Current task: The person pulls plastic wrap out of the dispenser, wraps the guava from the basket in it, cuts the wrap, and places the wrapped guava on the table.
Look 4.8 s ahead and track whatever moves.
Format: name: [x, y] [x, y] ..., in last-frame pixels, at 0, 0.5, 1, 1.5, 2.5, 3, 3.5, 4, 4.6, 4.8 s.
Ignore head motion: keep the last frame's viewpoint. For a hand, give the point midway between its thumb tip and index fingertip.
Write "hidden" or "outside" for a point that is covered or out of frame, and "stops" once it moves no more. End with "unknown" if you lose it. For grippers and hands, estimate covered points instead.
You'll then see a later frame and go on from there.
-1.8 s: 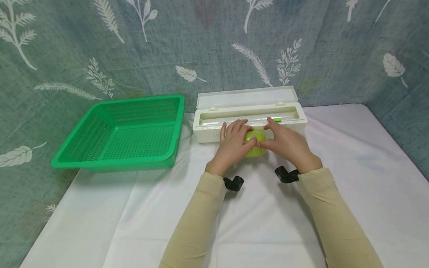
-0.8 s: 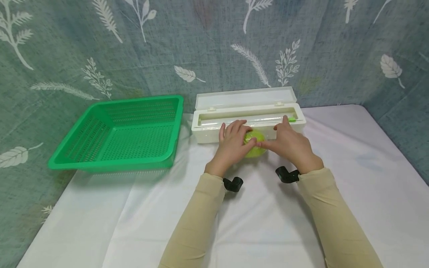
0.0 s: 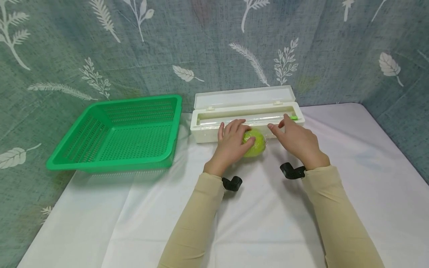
clear plastic wrap sheet: [257, 131] [258, 131] [258, 132] [260, 133] [263, 137] [264, 136] [260, 136] [256, 138] [247, 140] [246, 140]
left hand: [244, 134] [244, 134] [244, 134] [244, 134] [250, 142] [250, 143] [250, 141] [249, 141] [245, 132] [243, 136]
right hand: [266, 125] [273, 126] [280, 119] [269, 136] [259, 134] [264, 126] [261, 126] [252, 132] [242, 138] [238, 139]

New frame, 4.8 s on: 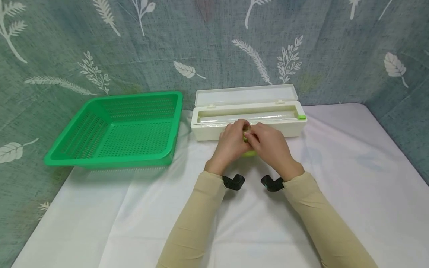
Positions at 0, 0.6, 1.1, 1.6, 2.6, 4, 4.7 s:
clear plastic wrap sheet: [248, 139] [248, 148] [250, 141] [248, 140] [237, 138] stops
left hand: [245, 135] [244, 138] [244, 136] [240, 138] [204, 137] [215, 134] [215, 135]
right hand: [240, 138] [240, 130] [247, 132] [240, 137] [236, 138] stops

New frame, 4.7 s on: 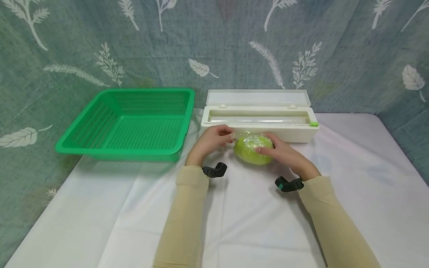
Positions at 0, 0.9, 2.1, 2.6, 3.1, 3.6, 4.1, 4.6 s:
clear plastic wrap sheet: [249, 141] [251, 142] [252, 144] [252, 145] [251, 143] [252, 143] [253, 145] [258, 146]
left hand: [226, 135] [228, 137] [229, 148] [234, 154] [237, 158] [239, 150] [247, 135] [255, 143]

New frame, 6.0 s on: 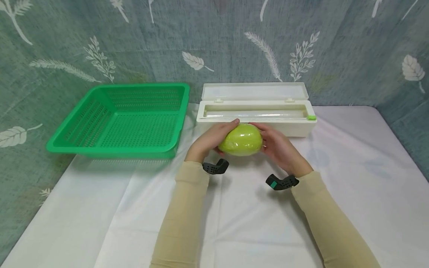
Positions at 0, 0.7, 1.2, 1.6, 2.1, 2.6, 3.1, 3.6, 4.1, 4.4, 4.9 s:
green guava: [241, 140] [237, 138] [236, 137] [242, 140] [253, 137] [255, 137] [249, 141] [246, 144] [245, 144] [247, 145] [249, 143]
clear plastic wrap sheet: [243, 139] [241, 137] [240, 137] [242, 139] [251, 137] [252, 137] [249, 140] stops
left hand: [231, 128] [225, 123] [224, 125] [229, 127] [231, 129] [233, 133] [231, 136] [234, 139] [233, 137] [236, 141] [238, 144]
right hand: [246, 128] [245, 128] [244, 129] [244, 128] [253, 126] [257, 124] [251, 130] [247, 133] [249, 133] [251, 134] [241, 141]

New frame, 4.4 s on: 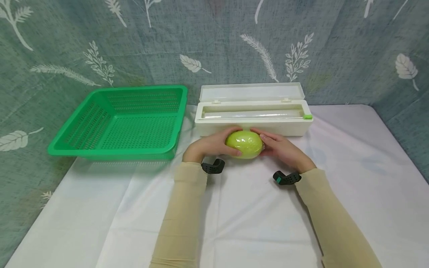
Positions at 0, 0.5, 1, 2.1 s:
right hand: [248, 134] [238, 141] [235, 144] [236, 143]

